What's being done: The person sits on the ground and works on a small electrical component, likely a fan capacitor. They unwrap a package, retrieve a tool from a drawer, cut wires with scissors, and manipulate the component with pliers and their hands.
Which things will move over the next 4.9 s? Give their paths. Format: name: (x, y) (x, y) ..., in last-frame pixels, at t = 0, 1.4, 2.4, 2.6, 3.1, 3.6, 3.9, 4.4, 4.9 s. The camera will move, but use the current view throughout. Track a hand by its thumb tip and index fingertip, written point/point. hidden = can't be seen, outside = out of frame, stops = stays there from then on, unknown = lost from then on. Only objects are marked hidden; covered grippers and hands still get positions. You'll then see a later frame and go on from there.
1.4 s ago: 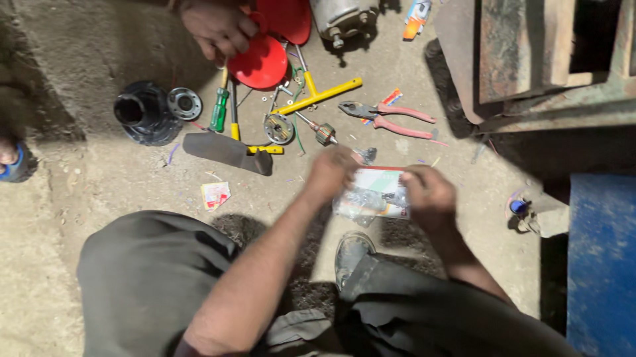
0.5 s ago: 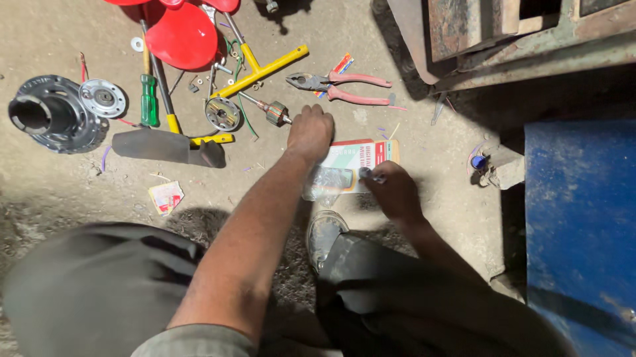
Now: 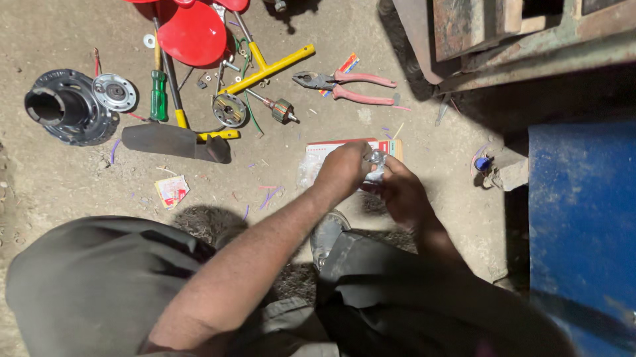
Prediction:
red and white multimeter box: (343, 162) (343, 162) (343, 162) (343, 162) (343, 162) (343, 162) (346, 172) (380, 162) (384, 162)
crumpled clear plastic bag: (374, 166) (361, 197) (380, 179) (388, 174) (395, 190) (419, 184) (400, 192) (417, 183) (421, 179)
left hand: (372, 166)/(367, 159) (349, 182)/(351, 182) (373, 187)/(378, 179) (382, 187)/(383, 179) (396, 211)/(395, 167) (407, 155)/(392, 133) (370, 183)/(396, 143) (389, 208)/(363, 137) (360, 182)/(372, 162)
right hand: (379, 177)/(368, 157) (364, 205)/(364, 192) (378, 184)/(381, 166) (388, 185)/(392, 167) (406, 180)/(403, 169) (425, 178)/(418, 171) (414, 182)/(404, 175) (429, 168)/(402, 156) (449, 167)/(428, 160)

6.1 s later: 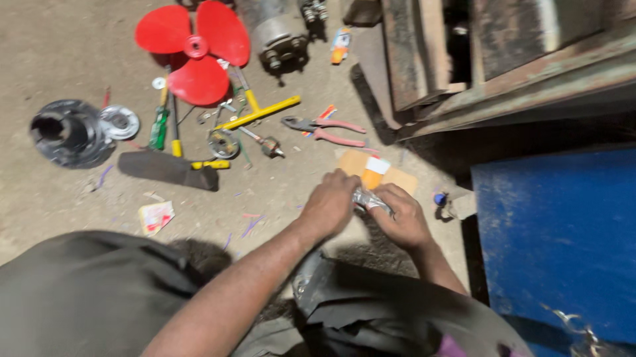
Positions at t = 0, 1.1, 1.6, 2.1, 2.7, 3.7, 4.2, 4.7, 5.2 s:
red and white multimeter box: (370, 178) (365, 177) (372, 185) (367, 176) (384, 173) (349, 182) (343, 180) (334, 180) (332, 214)
left hand: (352, 198)/(357, 186) (352, 195)/(346, 171) (357, 184)/(352, 176) (358, 186)/(346, 168) (377, 178)/(362, 142) (238, 155)/(238, 150) (216, 134)/(208, 140) (203, 139)/(200, 139) (311, 189)/(330, 159)
right hand: (371, 206)/(370, 192) (363, 202)/(366, 182) (372, 193)/(391, 169) (366, 190)/(385, 157) (396, 195)/(398, 166) (353, 191)/(391, 156) (356, 194)/(388, 159) (349, 193)/(388, 160) (372, 239)/(397, 186)

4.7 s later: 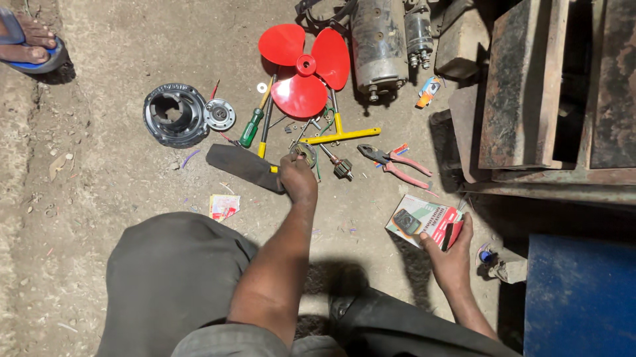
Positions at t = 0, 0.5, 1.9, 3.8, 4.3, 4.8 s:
red and white multimeter box: (425, 224) (433, 257) hidden hidden hidden hidden
left hand: (299, 152)/(294, 150) (414, 230)/(427, 204) outside (288, 78)/(290, 75) (299, 137)/(303, 130) (299, 144)/(306, 137)
right hand: (424, 237)/(470, 215) (466, 293)/(495, 247) outside unknown

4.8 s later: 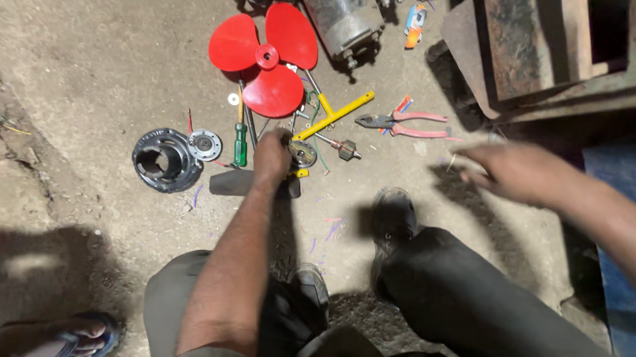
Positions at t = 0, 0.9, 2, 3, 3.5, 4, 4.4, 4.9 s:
left hand: (283, 142)/(288, 132) (283, 133)/(283, 134) (372, 173)/(376, 163) (368, 170)/(364, 161) (276, 134)/(271, 130) (305, 126)/(301, 121) (297, 125)/(295, 123) (305, 130)/(305, 123)
right hand: (461, 181)/(453, 151) (459, 211)/(455, 193) (389, 171)/(385, 174) (387, 153)/(393, 176) (411, 173)/(411, 190) (317, 126)/(311, 127) (304, 133)/(310, 135) (303, 133)/(303, 134)

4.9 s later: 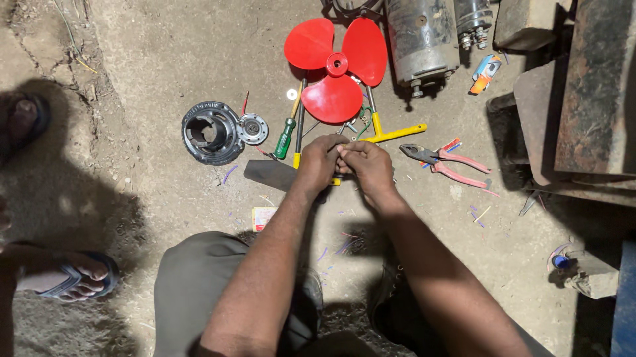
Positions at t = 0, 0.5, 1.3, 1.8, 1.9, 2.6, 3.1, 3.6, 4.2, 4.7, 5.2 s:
round metal motor end cap with brush holders and wires: (334, 163) (332, 162) (344, 162) (334, 168) (329, 166) (322, 166) (317, 162) (316, 157) (311, 156) (318, 156) (316, 159)
left hand: (343, 143)/(345, 136) (316, 131)/(307, 126) (297, 137)/(294, 130) (323, 174)/(320, 142) (319, 175)/(318, 144) (314, 177)/(306, 138) (312, 175)/(300, 138) (309, 169)/(292, 132) (306, 167)/(294, 130) (307, 168)/(294, 127) (318, 172)/(310, 135)
right hand: (340, 146)/(340, 146) (324, 143)/(324, 142) (352, 158)/(350, 155) (356, 167)/(348, 157) (353, 164)/(348, 149) (328, 180)/(336, 171) (328, 170)/(329, 165) (338, 178)/(341, 173) (325, 179)/(331, 165) (324, 188)/(336, 182) (323, 168)/(331, 153)

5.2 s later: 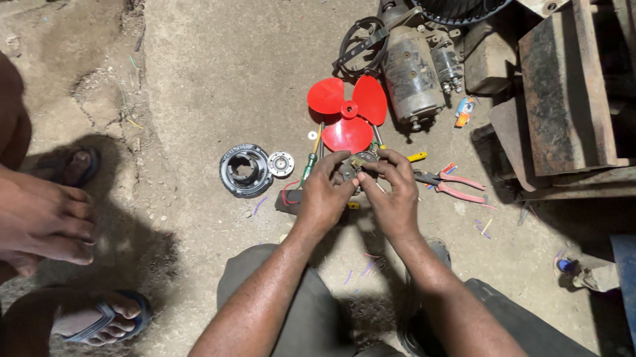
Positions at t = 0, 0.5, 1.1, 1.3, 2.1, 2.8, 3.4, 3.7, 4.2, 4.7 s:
round metal motor end cap with brush holders and wires: (356, 171) (360, 173) (363, 175) (361, 174) (358, 189) (365, 247) (354, 206) (322, 191) (304, 181) (304, 174)
left hand: (357, 182)/(346, 154) (356, 186)/(350, 159) (353, 180)/(353, 173) (350, 180)/(352, 170) (373, 205)/(371, 177) (366, 206)/(375, 194) (358, 228)/(370, 189) (336, 209)/(324, 173) (298, 173)/(308, 168) (297, 167)/(307, 163)
right hand: (362, 178)/(368, 164) (360, 187)/(371, 176) (393, 172)/(386, 161) (385, 169)/(367, 162) (357, 176)/(342, 167) (361, 230)/(353, 234) (348, 194)/(334, 192) (351, 190)/(335, 189) (353, 180)/(347, 180) (343, 172)/(339, 166)

